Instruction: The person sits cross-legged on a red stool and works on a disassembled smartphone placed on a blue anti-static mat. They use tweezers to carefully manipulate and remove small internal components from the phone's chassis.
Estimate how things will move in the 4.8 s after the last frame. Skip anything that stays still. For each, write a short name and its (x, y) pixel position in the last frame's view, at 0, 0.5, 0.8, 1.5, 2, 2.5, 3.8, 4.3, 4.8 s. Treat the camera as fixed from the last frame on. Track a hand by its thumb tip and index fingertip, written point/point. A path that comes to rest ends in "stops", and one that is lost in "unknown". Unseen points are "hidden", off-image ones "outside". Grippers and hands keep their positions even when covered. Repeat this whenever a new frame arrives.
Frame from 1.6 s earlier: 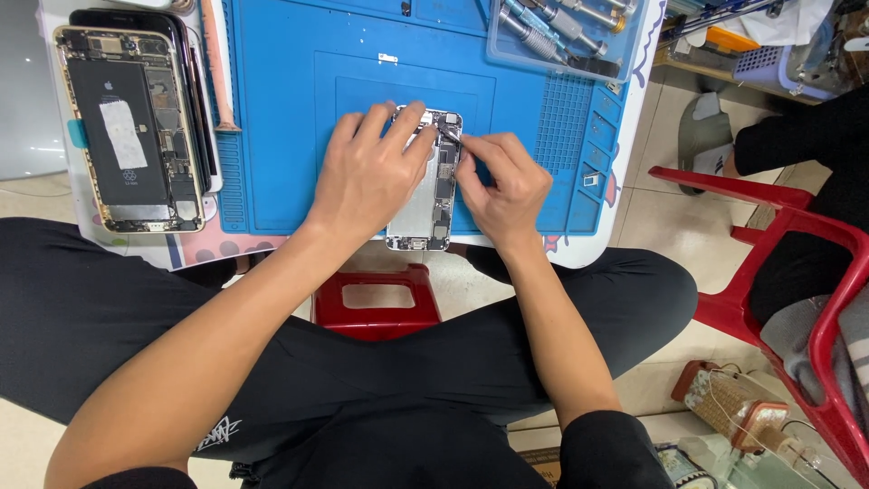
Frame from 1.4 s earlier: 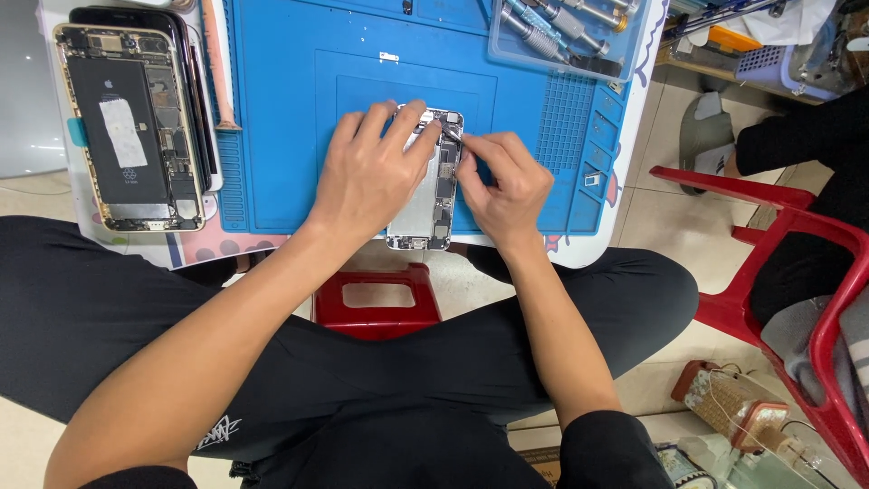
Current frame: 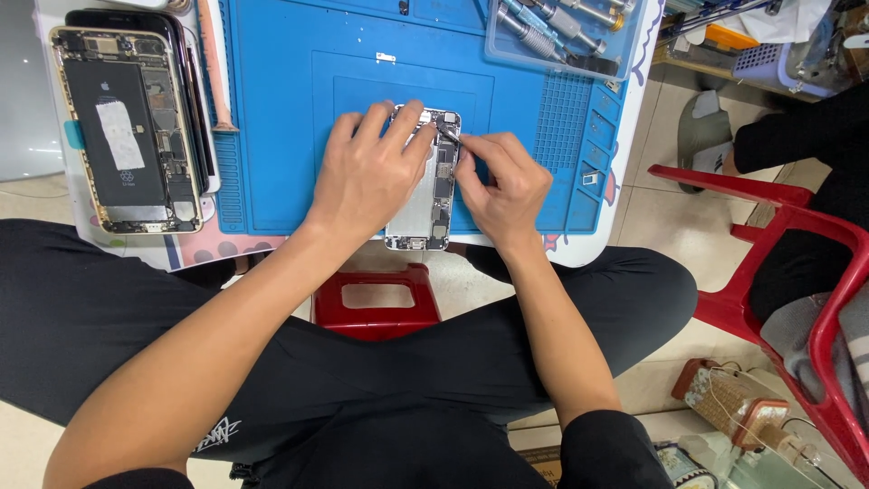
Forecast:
metal tweezers: (458, 141) (458, 142) (456, 141) (456, 140) (458, 129) (516, 106) (516, 118) (499, 122) (488, 122)
right hand: (465, 144)/(458, 141) (465, 144)/(457, 141) (466, 143)/(458, 142) (467, 142)/(457, 141) (468, 134)/(459, 135) (507, 105)/(504, 102) (476, 93)/(480, 105) (478, 82)/(462, 123) (469, 85)/(447, 128)

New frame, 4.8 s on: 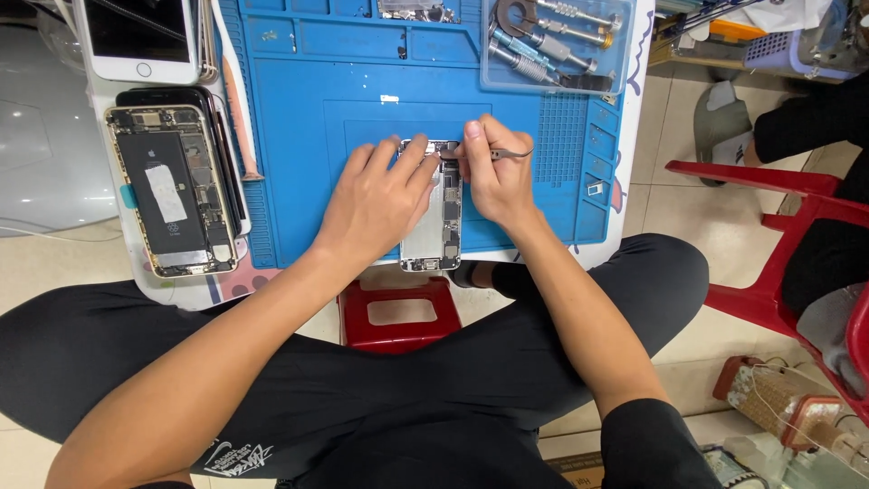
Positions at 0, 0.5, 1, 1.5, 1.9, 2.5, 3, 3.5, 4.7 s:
metal tweezers: (493, 153) (470, 168) (480, 150) (484, 149) stops
right hand: (472, 122)/(456, 162) (451, 132)/(464, 172) (458, 117)/(455, 159) (466, 112)/(454, 156) (467, 116)/(453, 157) stops

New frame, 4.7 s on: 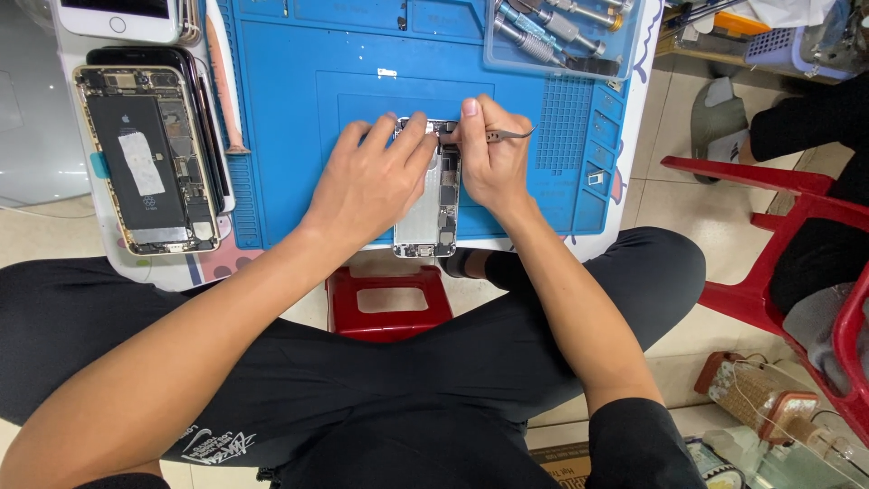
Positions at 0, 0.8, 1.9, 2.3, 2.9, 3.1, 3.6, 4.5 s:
right hand: (472, 97)/(453, 143) (472, 100)/(461, 136) (469, 97)/(452, 139) (475, 99)/(453, 141) (466, 104)/(452, 147) (466, 103)/(452, 147) (470, 102)/(454, 145) (453, 91)/(450, 137)

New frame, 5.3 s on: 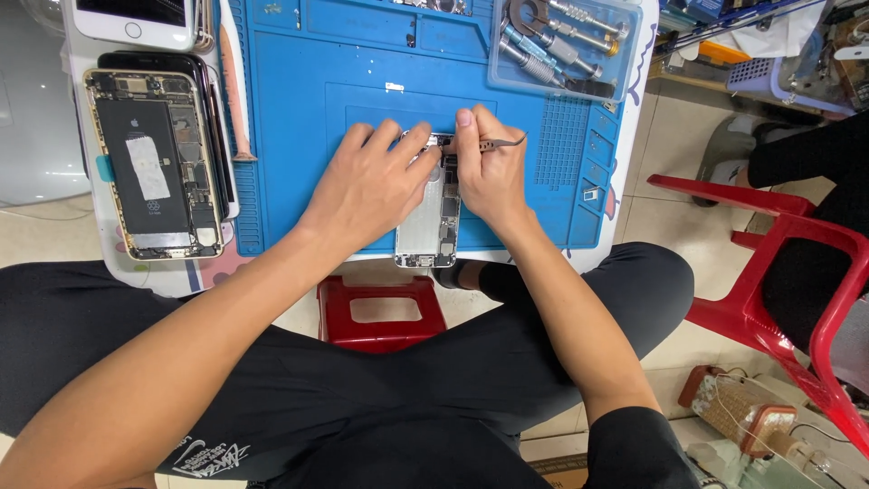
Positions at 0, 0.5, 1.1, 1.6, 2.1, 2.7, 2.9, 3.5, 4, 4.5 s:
metal tweezers: (485, 145) (477, 149) (543, 163) (549, 172) (483, 135) stops
left hand: (425, 169)/(427, 154) (416, 167)/(430, 150) (413, 177)/(433, 153) (412, 182)/(435, 153) (413, 182)/(434, 153) (417, 180)/(436, 150) stops
right hand: (466, 109)/(455, 151) (458, 113)/(459, 154) (504, 141)/(511, 180) (526, 135)/(503, 128) (451, 145)/(458, 131) stops

